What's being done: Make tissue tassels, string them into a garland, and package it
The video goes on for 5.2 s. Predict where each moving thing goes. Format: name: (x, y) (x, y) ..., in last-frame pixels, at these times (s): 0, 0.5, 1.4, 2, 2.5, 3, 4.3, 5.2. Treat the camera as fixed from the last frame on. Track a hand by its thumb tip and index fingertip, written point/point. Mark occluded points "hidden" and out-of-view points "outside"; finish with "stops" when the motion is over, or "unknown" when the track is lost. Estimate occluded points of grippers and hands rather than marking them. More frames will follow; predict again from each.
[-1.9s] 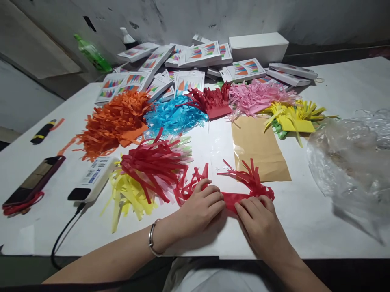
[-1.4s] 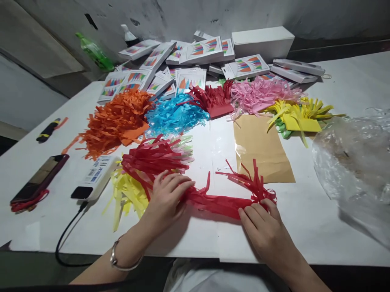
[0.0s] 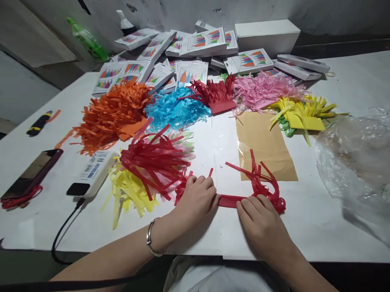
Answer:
red tissue tassel: (229, 201) (228, 205) (230, 206) (231, 208) (231, 209) (229, 205) (259, 194) (264, 212)
left hand: (218, 194)/(212, 199) (222, 205)/(219, 210) (220, 208)/(216, 212) (220, 206)/(218, 210) (219, 203)/(217, 208) (227, 207)/(226, 212) (361, 164)/(355, 168) (340, 199)/(311, 203)
right hand: (248, 211)/(238, 209) (245, 211)/(241, 221) (246, 209)/(238, 209) (255, 211)/(244, 215) (250, 205)/(247, 211) (246, 212)/(240, 215) (353, 205)/(330, 204) (335, 211)/(324, 205)

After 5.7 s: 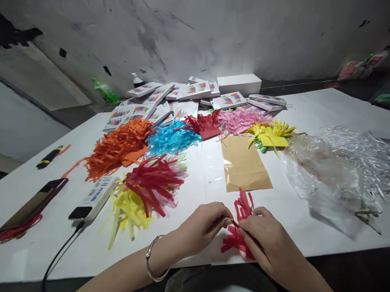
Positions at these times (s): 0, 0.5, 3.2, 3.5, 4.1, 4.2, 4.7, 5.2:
red tissue tassel: (239, 231) (220, 232) (180, 175) stops
stack of blue fringed tissue sheets: (172, 138) (172, 138) (176, 141) (172, 140) (177, 157) (181, 158) (182, 167) (183, 166)
left hand: (230, 218)/(232, 227) (215, 229)/(220, 232) (176, 136)/(175, 132) (167, 128)/(168, 126) (175, 142)/(177, 139) (174, 151)/(177, 149) (191, 165)/(187, 182) (190, 167)/(185, 183)
right hand: (246, 228)/(240, 241) (226, 233)/(221, 245) unknown

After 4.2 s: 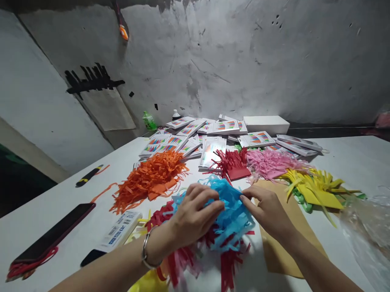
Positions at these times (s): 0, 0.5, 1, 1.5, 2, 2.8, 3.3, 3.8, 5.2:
stack of blue fringed tissue sheets: (222, 211) (220, 220) (221, 219) (221, 220) (224, 220) (227, 220) (226, 253) (206, 184) (201, 164)
blue tissue tassel: hidden hidden hidden hidden hidden hidden (278, 213) hidden (265, 206)
blue fringed tissue sheet: hidden hidden hidden hidden hidden hidden (279, 213) hidden (267, 211)
left hand: (222, 207)/(226, 205) (237, 225)/(226, 245) (234, 228)/(224, 246) (234, 228)/(225, 245) (227, 224)/(216, 237) (238, 230)/(234, 235) (211, 250)/(215, 244) (197, 161)/(202, 157) (261, 218)/(259, 191)
right hand: (242, 196)/(239, 201) (239, 232)/(242, 235) (240, 232)/(234, 235) (238, 231)/(238, 239) (240, 222)/(237, 215) (248, 228)/(237, 204) (296, 200)/(288, 186) unknown

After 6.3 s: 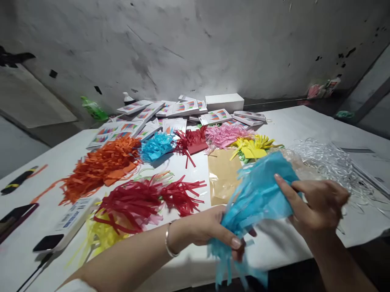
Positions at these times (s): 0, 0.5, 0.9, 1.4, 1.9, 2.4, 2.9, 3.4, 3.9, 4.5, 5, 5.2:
blue tissue tassel: (262, 193) (207, 227) (215, 226) (214, 226) (213, 222) (215, 221) (212, 220) (212, 227) (211, 225) (209, 231) (213, 230) (209, 231)
blue fringed tissue sheet: (262, 196) (206, 232) (212, 234) (209, 235) (204, 239) stops
left hand: (237, 251)/(248, 241) (171, 227)/(178, 208) (206, 248)/(212, 245) (203, 247)/(209, 246) (200, 235)/(206, 238) (205, 215)/(203, 221) (207, 219)/(204, 212) (202, 235)/(205, 237) (201, 225)/(198, 230) (203, 232)/(204, 238) (202, 228)/(200, 232) (203, 227)/(203, 229)
right hand: (284, 190)/(272, 179) (231, 241)/(218, 233) (234, 252)/(225, 235) (222, 248)/(221, 244) (223, 231)/(219, 232) (227, 213)/(229, 214) (220, 228)/(215, 231) (223, 231)/(219, 233) (221, 219)/(220, 221) (219, 231)/(216, 238) (224, 222)/(225, 229) (219, 228)/(214, 231)

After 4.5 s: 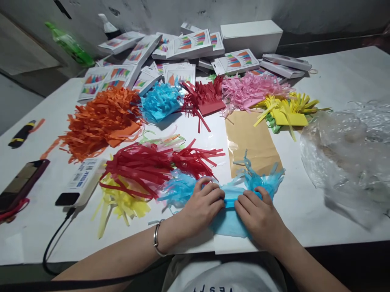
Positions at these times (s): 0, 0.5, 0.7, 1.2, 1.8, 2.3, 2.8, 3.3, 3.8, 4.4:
blue tissue tassel: (230, 203) (233, 202) (230, 203) (229, 207) (235, 206) (236, 201) (273, 202) (334, 204) (353, 226) (346, 204)
blue fringed tissue sheet: (229, 222) (229, 222) (229, 222) (229, 222) (229, 222) (229, 222) (239, 191) (247, 188) stops
left hand: (224, 203)/(224, 208) (222, 198)/(219, 202) (222, 197)/(222, 199) (226, 203)/(226, 208) (225, 202)/(223, 205) (235, 211)/(232, 213) (234, 224)/(236, 188) (282, 220)/(302, 226) outside/(353, 206) (367, 181)/(348, 184)
right hand: (243, 206)/(238, 210) (247, 196)/(247, 202) (244, 203)/(236, 204) (241, 207)/(236, 213) (246, 202)/(245, 207) (243, 204)/(237, 207) unknown

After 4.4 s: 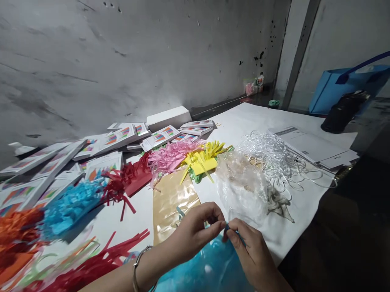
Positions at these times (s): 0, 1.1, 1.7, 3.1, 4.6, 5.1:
blue tissue tassel: (218, 255) (235, 247) (236, 249) outside outside outside
blue fringed tissue sheet: (177, 280) (177, 280) (177, 280) (177, 280) (170, 282) (166, 277)
left hand: (225, 221)/(223, 228) (241, 190)/(245, 192) (245, 195)/(247, 196) outside outside outside
right hand: (233, 231)/(228, 243) (243, 212)/(240, 217) (244, 212)/(240, 217) outside (188, 273)/(194, 260) outside

